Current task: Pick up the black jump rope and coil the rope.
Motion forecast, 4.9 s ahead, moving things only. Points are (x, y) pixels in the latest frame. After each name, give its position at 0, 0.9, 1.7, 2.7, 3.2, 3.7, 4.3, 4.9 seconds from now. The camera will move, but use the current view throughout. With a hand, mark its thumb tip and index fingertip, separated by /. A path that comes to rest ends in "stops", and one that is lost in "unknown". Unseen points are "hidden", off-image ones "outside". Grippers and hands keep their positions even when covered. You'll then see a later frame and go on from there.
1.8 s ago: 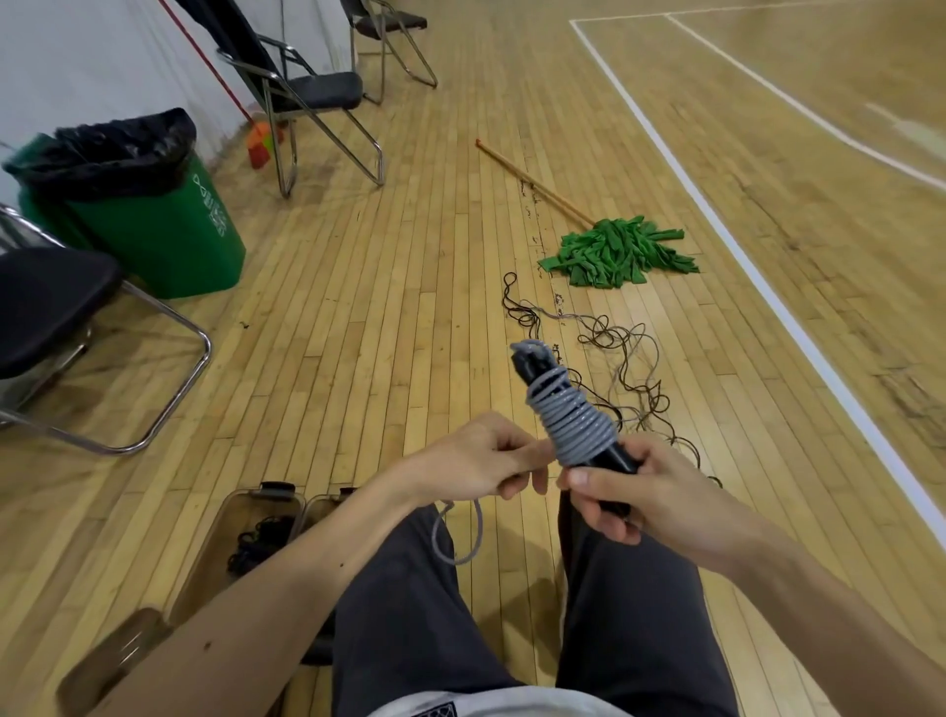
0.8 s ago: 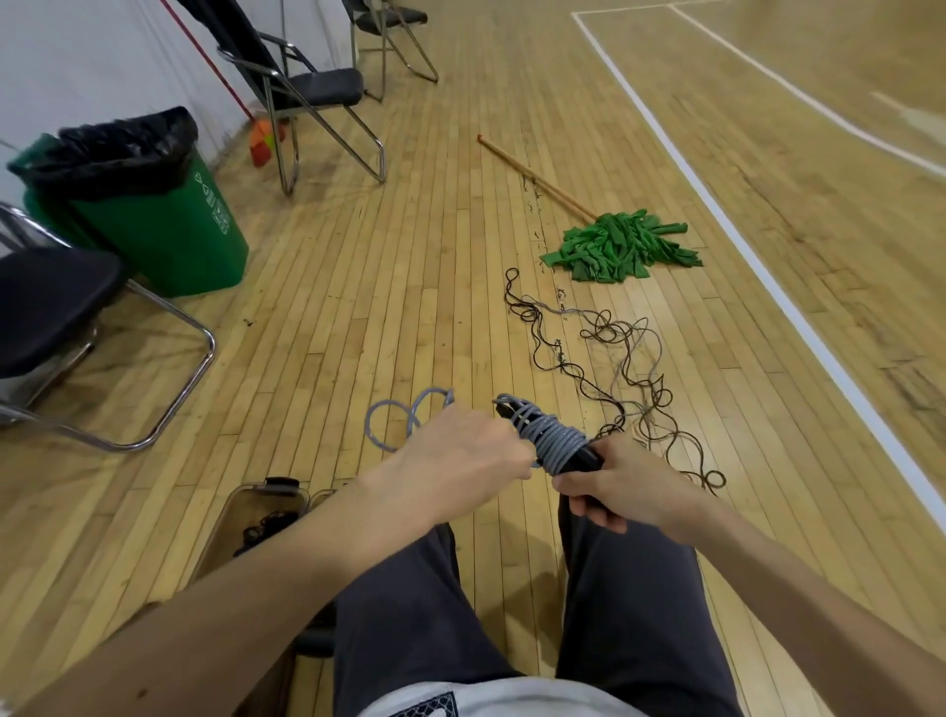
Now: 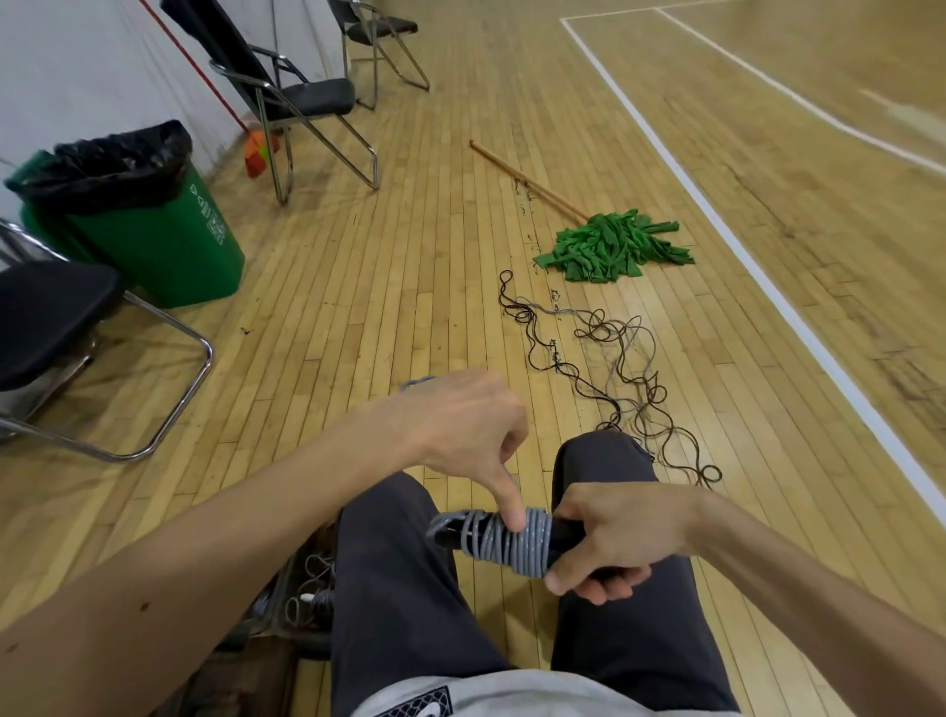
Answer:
black-handled jump rope with grey cord: (513, 540) (534, 460) (549, 420) (550, 428) (492, 531) (483, 547) (562, 406) (362, 471)
left hand: (531, 521)/(491, 460) (525, 474)/(505, 496) (513, 470)/(522, 454) (492, 433)/(534, 408) (554, 368)/(574, 348) (515, 380)/(536, 366) (470, 366)/(512, 392) (350, 456)/(356, 451)
right hand: (546, 583)/(565, 583) (555, 520)/(550, 536) (549, 471)/(561, 478) (544, 459)/(553, 463) (510, 557)/(527, 557) (507, 591)/(546, 592) (543, 456)/(538, 459) (361, 512)/(412, 505)

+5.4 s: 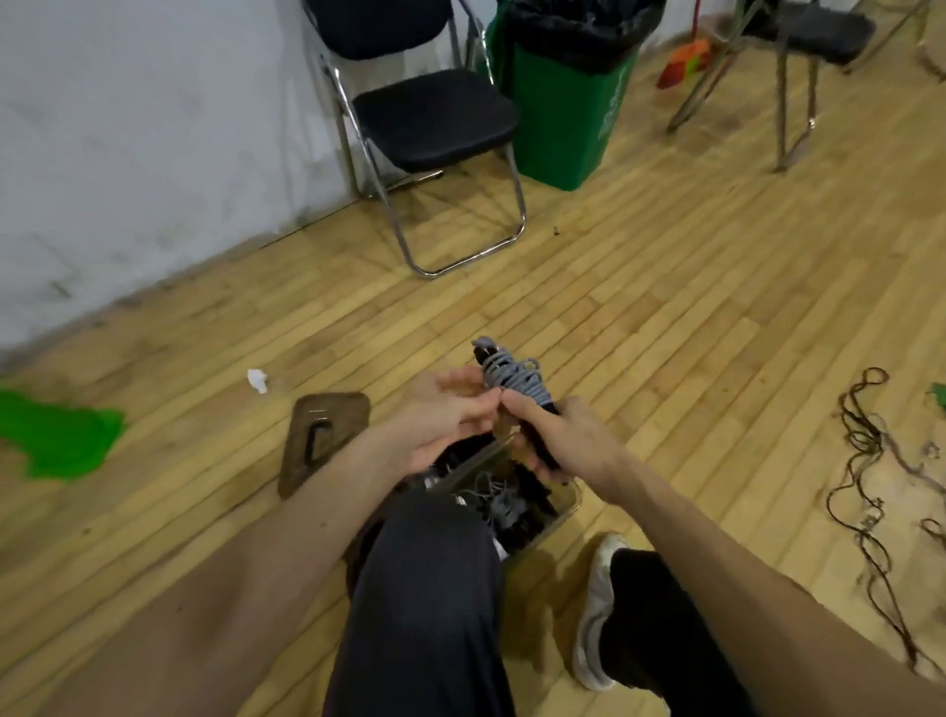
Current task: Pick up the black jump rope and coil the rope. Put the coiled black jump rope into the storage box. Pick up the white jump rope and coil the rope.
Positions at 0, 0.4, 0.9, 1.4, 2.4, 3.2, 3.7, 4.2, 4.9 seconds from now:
black-handled jump rope with grey cord: (517, 384) (435, 431) (416, 435) (434, 447) hidden hidden hidden hidden hidden
white-handled jump rope with grey cord: (905, 458) hidden hidden hidden outside outside hidden hidden hidden
left hand: (499, 401)/(493, 384) (430, 440)/(437, 445) (414, 447)/(407, 443) (457, 408)/(450, 409) outside outside unknown
right hand: (505, 391)/(525, 447) (428, 425)/(449, 457) (425, 450)/(430, 450) (474, 423)/(476, 428) outside outside outside unknown

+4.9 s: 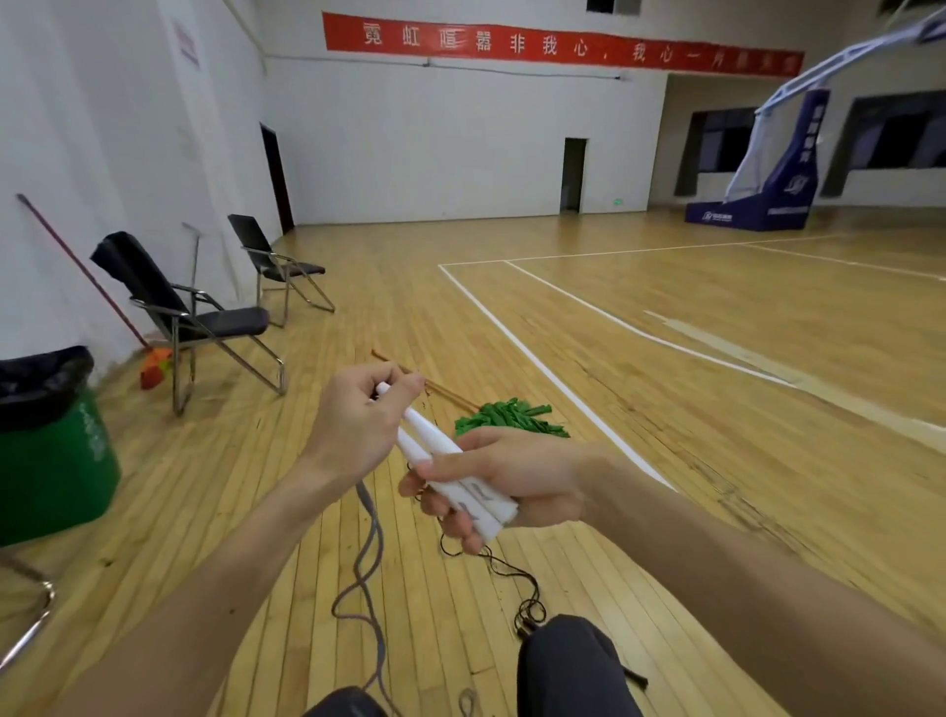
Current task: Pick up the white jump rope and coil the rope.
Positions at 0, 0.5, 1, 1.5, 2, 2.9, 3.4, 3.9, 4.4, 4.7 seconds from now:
white-handled jump rope with grey cord: (440, 461) (422, 424) (460, 483) (477, 579) (453, 518) (471, 472) (480, 531) (459, 563) (457, 484) (483, 455)
left hand: (415, 371)/(391, 414) (382, 387)/(438, 432) (460, 503)/(447, 506) (486, 588)/(453, 543) (479, 487)/(456, 494) (465, 498)/(468, 499) (472, 520)/(473, 517) (479, 539)/(467, 524) (464, 471)/(477, 484) (475, 478)/(486, 512)
right hand: (410, 470)/(409, 500) (417, 461)/(436, 480) (468, 524)/(478, 529) (501, 611)/(523, 603) (480, 558)/(495, 558) (485, 500)/(492, 500) (497, 551)/(500, 538) (488, 587)/(501, 580) (472, 518)/(490, 527) (490, 485)/(512, 499)

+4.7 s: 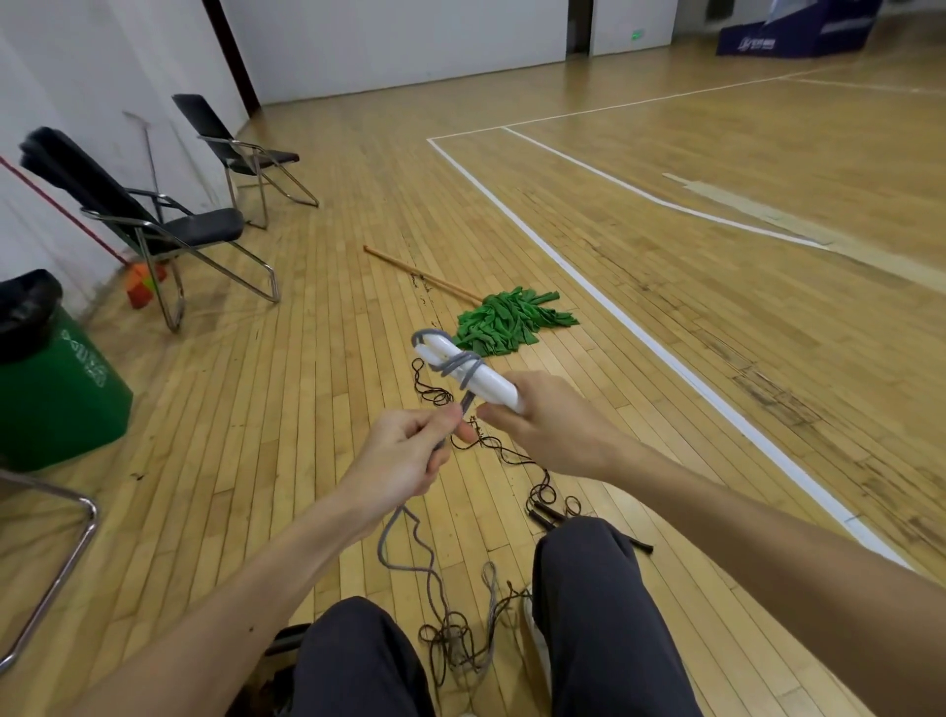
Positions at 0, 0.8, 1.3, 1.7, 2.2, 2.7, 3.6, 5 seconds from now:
white-handled jump rope with grey cord: (467, 373) (474, 447) (435, 539) (426, 438) (482, 380) (474, 469) (478, 421) (474, 484)
left hand: (458, 403)/(474, 439) (471, 423)/(447, 414) (470, 454)/(445, 430) (419, 459)/(424, 447) (487, 429)/(457, 467) (476, 479)/(460, 456) (497, 398)/(524, 408) (504, 454)/(473, 412)
right hand: (478, 407)/(506, 422) (500, 475)/(513, 469) (472, 559)/(489, 549) (452, 477)/(449, 477) (503, 408)/(516, 412) (502, 471)/(502, 459) (502, 450)/(493, 435) (513, 521)/(524, 525)

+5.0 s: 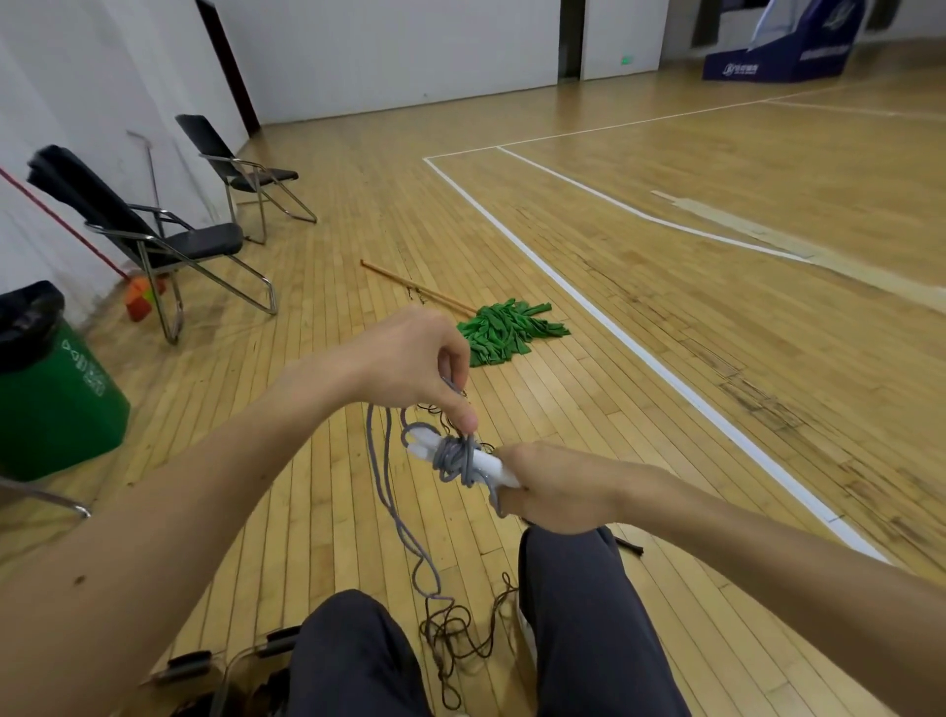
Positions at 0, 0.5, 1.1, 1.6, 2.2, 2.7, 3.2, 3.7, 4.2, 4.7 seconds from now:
white-handled jump rope with grey cord: (460, 460) (446, 433) (512, 364) (510, 405) (444, 527) (410, 488) (439, 379) (457, 412) (470, 471) (418, 558)
left hand: (486, 430)/(458, 393) (474, 415)/(464, 420) (457, 413)/(449, 457) (463, 416)/(444, 411) (466, 453)/(423, 412) (463, 424)/(423, 452) (449, 413)/(452, 482) (461, 479)/(426, 508) (464, 463)/(442, 457) (457, 507)/(415, 466)
right hand: (496, 494)/(506, 499) (465, 494)/(502, 493) (510, 405)/(527, 416) (516, 440)/(528, 451) (480, 553)/(511, 555) (448, 516)/(481, 508) (460, 419)/(488, 427) (480, 442)/(500, 451) (482, 497)/(496, 503) (459, 572)/(480, 568)

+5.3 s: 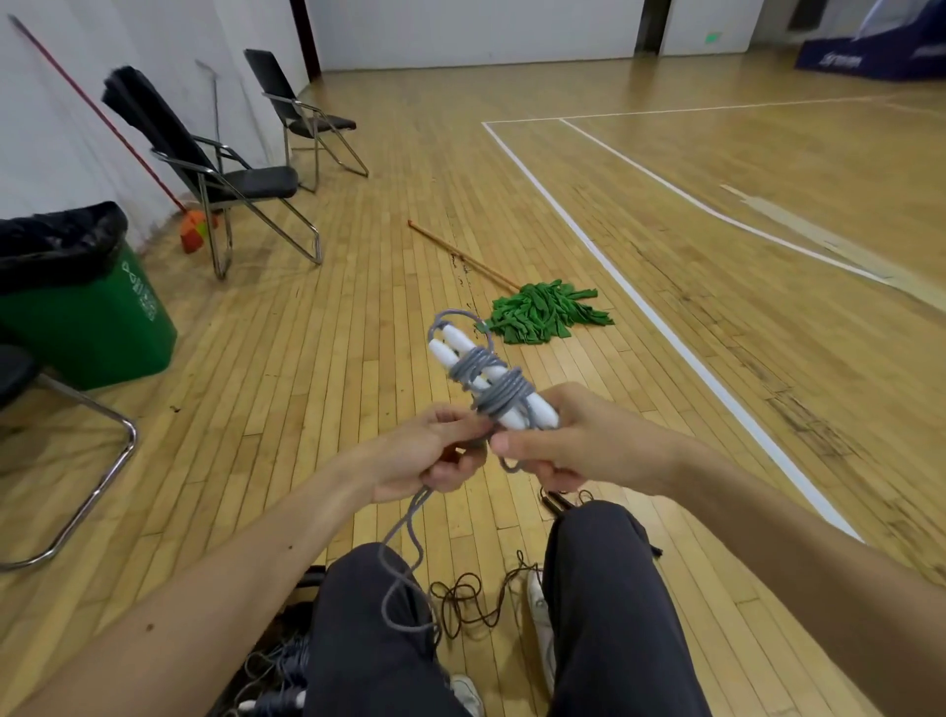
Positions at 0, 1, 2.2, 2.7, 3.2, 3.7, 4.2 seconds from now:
white-handled jump rope with grey cord: (495, 384) (526, 458) (452, 461) (493, 382) (529, 385) (524, 422) (488, 495)
left hand: (498, 422)/(508, 449) (519, 482)/(487, 480) (453, 456)/(435, 469) (490, 408)/(485, 448) (511, 464)/(496, 483) (508, 447)/(487, 448) (554, 447)/(516, 398)
right hand: (494, 446)/(512, 457) (531, 494)/(545, 500) (468, 528)/(502, 502) (490, 449)/(494, 446) (519, 432)/(525, 445) (517, 465)/(536, 477) (509, 549)/(550, 547)

